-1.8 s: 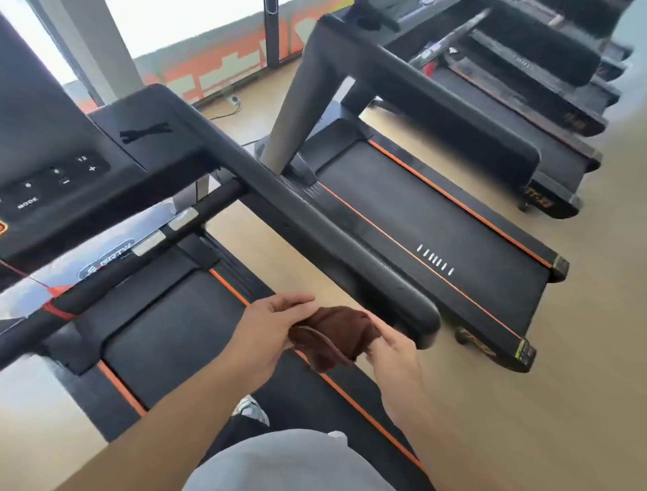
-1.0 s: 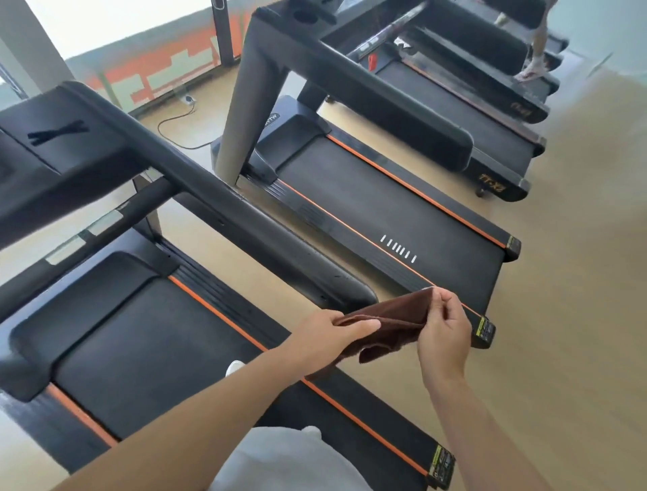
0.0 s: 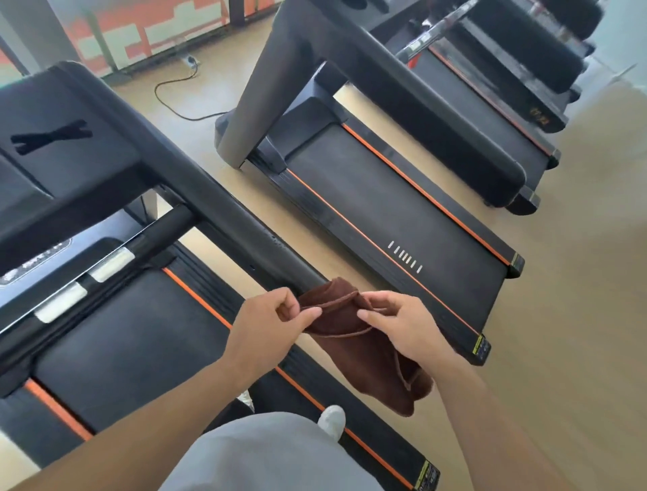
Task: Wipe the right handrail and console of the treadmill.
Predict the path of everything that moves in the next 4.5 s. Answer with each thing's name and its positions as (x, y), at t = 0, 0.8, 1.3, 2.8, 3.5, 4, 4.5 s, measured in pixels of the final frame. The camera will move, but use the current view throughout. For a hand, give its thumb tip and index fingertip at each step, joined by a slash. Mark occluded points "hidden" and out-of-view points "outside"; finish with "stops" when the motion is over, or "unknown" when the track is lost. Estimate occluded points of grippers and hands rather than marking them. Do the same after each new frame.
brown cleaning cloth: (364, 344) (356, 366) (314, 316) (346, 337) (348, 344) (233, 264) (105, 197)
left hand: (318, 310)/(294, 323) (295, 426)/(305, 424) (298, 375)/(295, 352) (349, 397)/(340, 370) (340, 350)/(352, 364) (217, 260)/(230, 277) (39, 164)/(10, 135)
right hand: (358, 311)/(356, 300) (373, 334)/(369, 322) (303, 321)/(308, 262) (356, 361)/(349, 307) (360, 357)/(341, 325) (236, 238)/(218, 213) (120, 177)/(115, 154)

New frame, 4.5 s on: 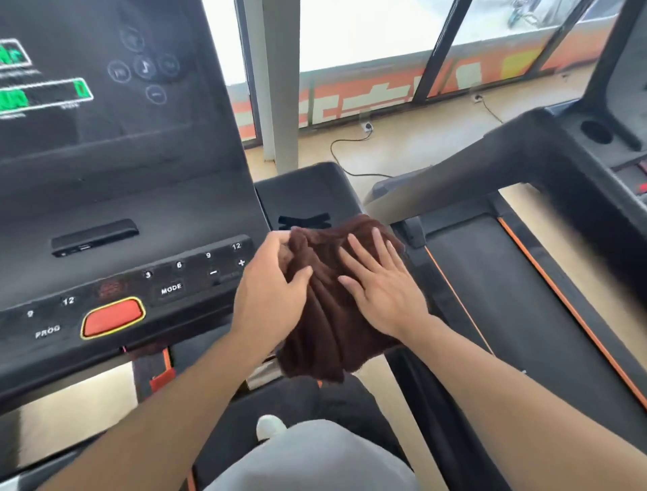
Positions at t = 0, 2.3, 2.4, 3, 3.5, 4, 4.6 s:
brown cleaning cloth: (332, 299) hidden (323, 226) (351, 202) (401, 292) (330, 196) (324, 217)
left hand: (308, 268)/(304, 247) (314, 325)/(328, 314) (311, 326)/(327, 318) (304, 329)/(315, 324) (310, 327)/(322, 324) (286, 314)/(297, 308) (276, 329)/(283, 324)

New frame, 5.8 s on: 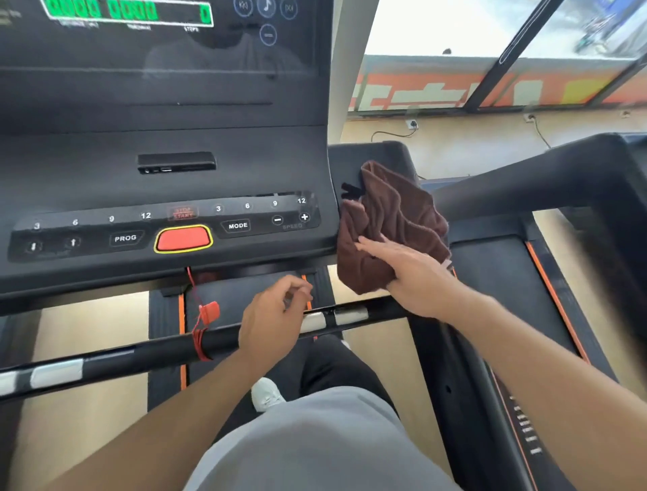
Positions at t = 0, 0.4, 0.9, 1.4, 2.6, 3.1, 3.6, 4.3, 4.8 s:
brown cleaning cloth: (389, 225) (402, 292) (315, 315) (374, 319) (293, 332) (373, 315) (342, 323) (376, 321) (310, 332)
left hand: (303, 289)/(308, 294) (316, 295)/(315, 299) (238, 415)/(217, 386) (265, 382)/(209, 331) (218, 405)/(210, 332) (245, 357)/(222, 320) (241, 371)/(215, 325) (244, 361)/(213, 321) (245, 382)/(213, 329)
right hand: (393, 277)/(357, 238) (360, 339)/(350, 297) (238, 355)/(221, 323) (350, 332)/(363, 316) (231, 349)/(234, 325) (377, 318)/(376, 299) (293, 342)/(296, 325) (360, 323)/(360, 312) (279, 352)/(252, 342)

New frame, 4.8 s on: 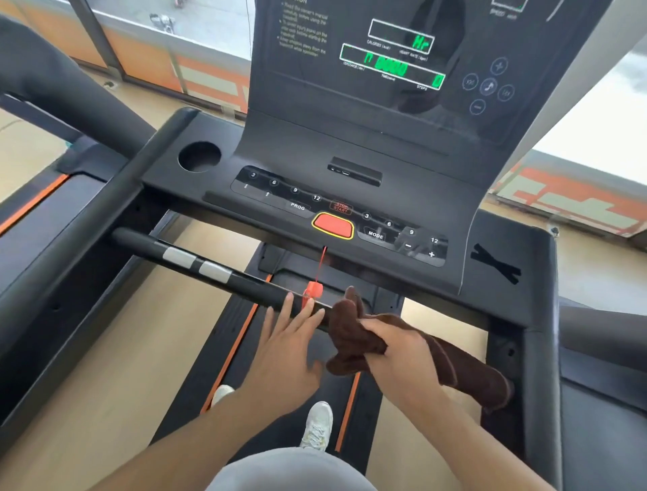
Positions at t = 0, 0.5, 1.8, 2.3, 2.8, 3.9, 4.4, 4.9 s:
brown cleaning cloth: (399, 346) (219, 304) (191, 278) (249, 296) (173, 273) (220, 283) (101, 225) (128, 229)
left hand: (326, 355)/(325, 300) (220, 362)/(213, 319) (179, 341)/(179, 333) (233, 376)/(230, 370) (172, 359)/(171, 353) (170, 322)/(175, 318) (114, 319)/(113, 311) (124, 310)/(122, 304)
right hand: (366, 347)/(349, 327) (220, 275)/(215, 250) (186, 285)/(197, 282) (261, 313)/(264, 292) (181, 275)/(181, 235) (221, 284)/(224, 275) (102, 200)/(88, 199) (130, 219)/(119, 214)

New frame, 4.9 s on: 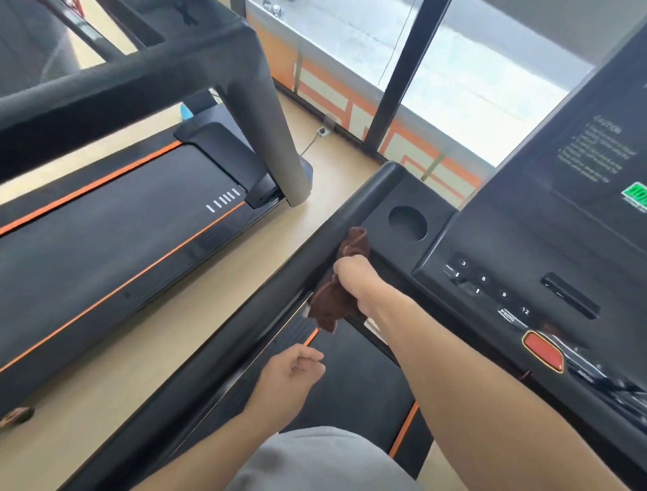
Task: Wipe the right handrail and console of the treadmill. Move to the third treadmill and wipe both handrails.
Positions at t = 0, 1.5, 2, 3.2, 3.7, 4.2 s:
brown cleaning cloth: (339, 283) outside outside outside outside hidden
left hand: (321, 369)/(324, 364) outside outside outside outside outside
right hand: (339, 272)/(338, 268) outside outside outside unknown

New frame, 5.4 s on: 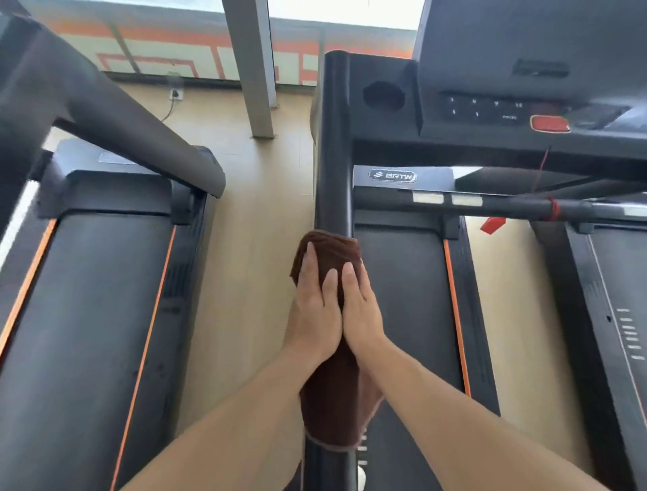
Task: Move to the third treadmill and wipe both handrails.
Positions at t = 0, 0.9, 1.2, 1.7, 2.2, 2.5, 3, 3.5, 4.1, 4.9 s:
brown cleaning cloth: (332, 334) (340, 379) outside (341, 416) (333, 246) (337, 242) outside outside (518, 224) (425, 225)
left hand: (327, 270)/(311, 243) (336, 360)/(318, 318) outside (323, 354)/(312, 316) (356, 194)/(347, 154) (356, 210)/(348, 170) outside/(343, 465) outside (461, 228)/(455, 222) (449, 272)/(440, 267)
right hand: (346, 263)/(346, 250) (360, 378)/(337, 373) outside/(359, 490) (341, 347)/(355, 304) (348, 228)/(336, 243) (354, 235)/(336, 258) outside outside (522, 143)/(523, 138) (405, 217)/(401, 221)

